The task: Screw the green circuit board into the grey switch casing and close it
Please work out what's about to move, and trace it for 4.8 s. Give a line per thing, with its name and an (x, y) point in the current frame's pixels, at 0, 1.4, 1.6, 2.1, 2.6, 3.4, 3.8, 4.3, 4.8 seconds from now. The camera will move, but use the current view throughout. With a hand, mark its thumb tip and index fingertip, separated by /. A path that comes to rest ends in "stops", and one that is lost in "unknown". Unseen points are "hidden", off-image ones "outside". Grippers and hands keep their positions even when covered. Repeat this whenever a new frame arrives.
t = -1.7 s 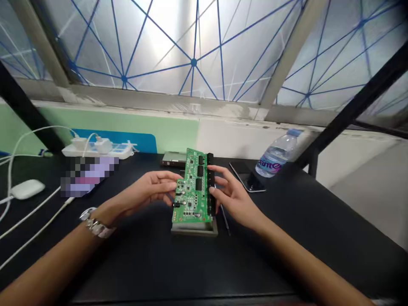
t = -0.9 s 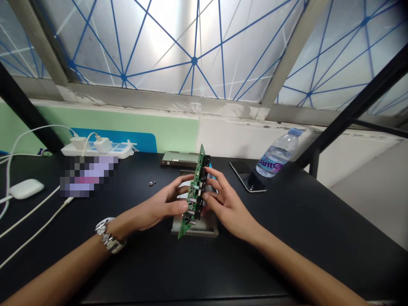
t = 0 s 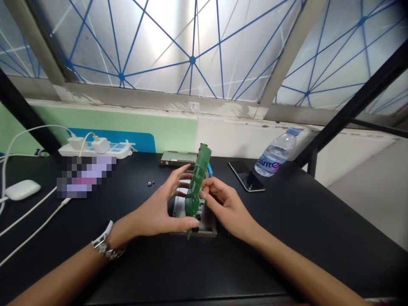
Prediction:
green circuit board: (196, 187) (209, 204) (207, 206) (200, 197) (201, 190) (196, 182) (197, 183) (195, 177) (189, 189)
left hand: (196, 223)/(193, 165) (194, 213)/(186, 161) (192, 209)/(182, 155) (185, 198)/(180, 153) (183, 180)/(180, 177) (189, 188)/(194, 171) (201, 202)/(185, 163) (175, 168)/(175, 173) (172, 163)/(174, 175)
right hand: (200, 191)/(199, 191) (200, 205)/(200, 196) (199, 205)/(197, 193) (210, 195)/(214, 204) (200, 200)/(213, 199) (197, 206)/(192, 190) (191, 217)/(204, 205) (207, 186)/(210, 188) (210, 185)/(205, 172)

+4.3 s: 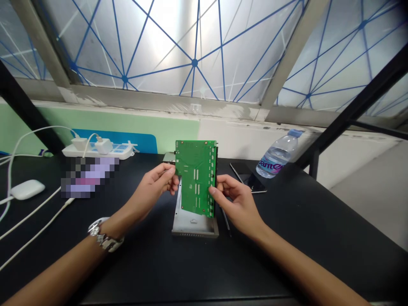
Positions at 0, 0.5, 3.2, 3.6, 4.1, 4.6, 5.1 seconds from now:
green circuit board: (197, 178) (191, 190) (182, 195) (193, 200) (198, 206) (201, 209) (202, 211)
grey switch casing tray: (194, 220) (194, 220) (194, 220) (194, 220) (208, 235) (213, 237) (216, 239)
left hand: (178, 169)/(178, 174) (174, 164)/(176, 176) (177, 166)/(186, 184) (186, 178)/(185, 172) (191, 186)/(183, 170) (187, 186)/(185, 176) (182, 186)/(186, 179)
right hand: (209, 188)/(212, 189) (212, 186)/(207, 174) (193, 239)/(198, 171) (201, 200)/(202, 171) (209, 195)/(205, 177) (212, 193)/(204, 183) (213, 193)/(204, 183)

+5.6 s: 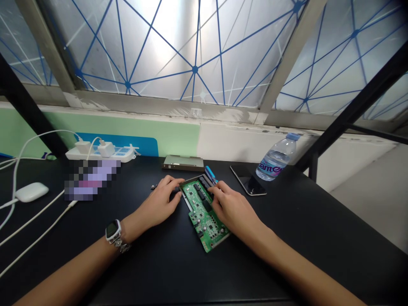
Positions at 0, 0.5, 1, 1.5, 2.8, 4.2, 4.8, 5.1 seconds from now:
green circuit board: (205, 213) (204, 214) (205, 212) (197, 211) (192, 211) stops
grey switch casing tray: (204, 213) (204, 213) (205, 212) (198, 211) (193, 210) stops
blue-handled screwdriver: (212, 177) (212, 177) (212, 177) (212, 177) (212, 177) (216, 185) (219, 173) (227, 168)
left hand: (181, 191)/(186, 182) (182, 193)/(186, 182) (178, 188)/(180, 181) (154, 181)/(155, 182) (168, 180)/(169, 184) (178, 186)/(180, 185) (181, 191)/(183, 183) (182, 191)/(183, 183)
right hand: (217, 196)/(209, 194) (214, 199)/(217, 192) (219, 205)/(217, 192) (213, 210)/(207, 189) (207, 211)/(204, 188) (216, 187)/(219, 184) (219, 171)/(225, 176) (225, 168)/(227, 172)

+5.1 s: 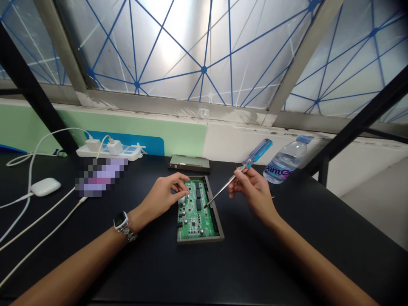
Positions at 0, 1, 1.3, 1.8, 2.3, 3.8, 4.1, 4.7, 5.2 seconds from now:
blue-handled screwdriver: (241, 170) (241, 174) (239, 174) (242, 165) (218, 133) (211, 144) stops
left hand: (189, 191)/(191, 183) (190, 192)/(192, 185) (188, 194)/(192, 186) (192, 190)/(195, 184) (205, 172)/(205, 173) (209, 173)/(205, 173) (207, 172)/(207, 173) (208, 171)/(213, 175) (212, 173)/(206, 172)
right hand: (235, 170)/(236, 174) (232, 174)/(231, 176) (231, 174)/(229, 177) (229, 168)/(224, 170) (207, 141)/(209, 150) (202, 156)/(208, 163) (201, 157)/(209, 162) (205, 163)/(199, 158) (203, 161)/(206, 163)

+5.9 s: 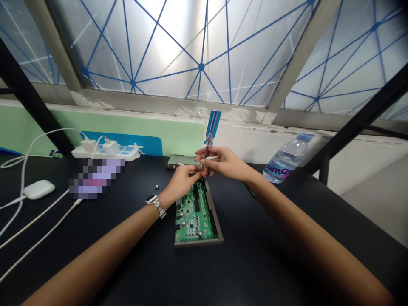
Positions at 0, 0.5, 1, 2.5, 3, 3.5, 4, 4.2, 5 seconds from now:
left hand: (207, 171)/(209, 176) (208, 172)/(207, 169) (208, 173)/(204, 173) (205, 171)/(210, 170) (205, 171)/(209, 171) (200, 175)/(204, 170) (193, 175)/(197, 177) (192, 174)/(195, 176) (156, 186)/(155, 187)
right hand: (200, 162)/(197, 157) (201, 160)/(202, 161) (198, 158)/(207, 161) (200, 157)/(204, 160) (204, 146)/(203, 146) (204, 148)/(214, 145) (200, 145)/(217, 145) (200, 145)/(217, 145) (202, 147)/(205, 151)

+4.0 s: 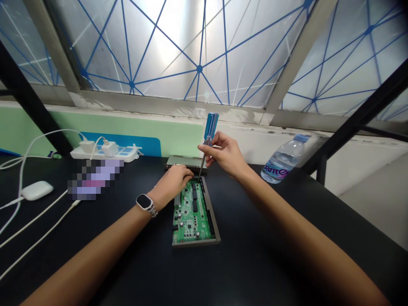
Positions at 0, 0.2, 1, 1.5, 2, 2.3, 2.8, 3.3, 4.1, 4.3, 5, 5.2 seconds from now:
blue-handled screwdriver: (207, 145) (206, 145) (208, 147) (215, 143) (215, 145) (215, 145) (215, 145) (209, 145) (188, 141) (187, 143) stops
small screw: (155, 187) (155, 187) (155, 187) (165, 184) (174, 182) (180, 180) (183, 181) (183, 181) hidden hidden hidden hidden
left hand: (191, 175)/(196, 178) (191, 175)/(194, 177) (154, 186)/(154, 188) (177, 175)/(173, 181) (179, 179)/(176, 185) (181, 185)/(178, 183) (184, 184)/(180, 186) (185, 183)/(181, 185) (184, 176)/(182, 178) (184, 175)/(181, 178) (183, 176)/(181, 179) (185, 175)/(183, 175)
right hand: (198, 147)/(214, 146) (197, 146)/(214, 146) (200, 148)/(203, 152) (206, 141)/(210, 144) (207, 141)/(212, 146) (208, 140)/(213, 145) (208, 140)/(213, 145) (199, 142)/(204, 146) (179, 140)/(183, 144) (178, 142)/(182, 145) (177, 145)/(182, 148) (177, 146)/(181, 147)

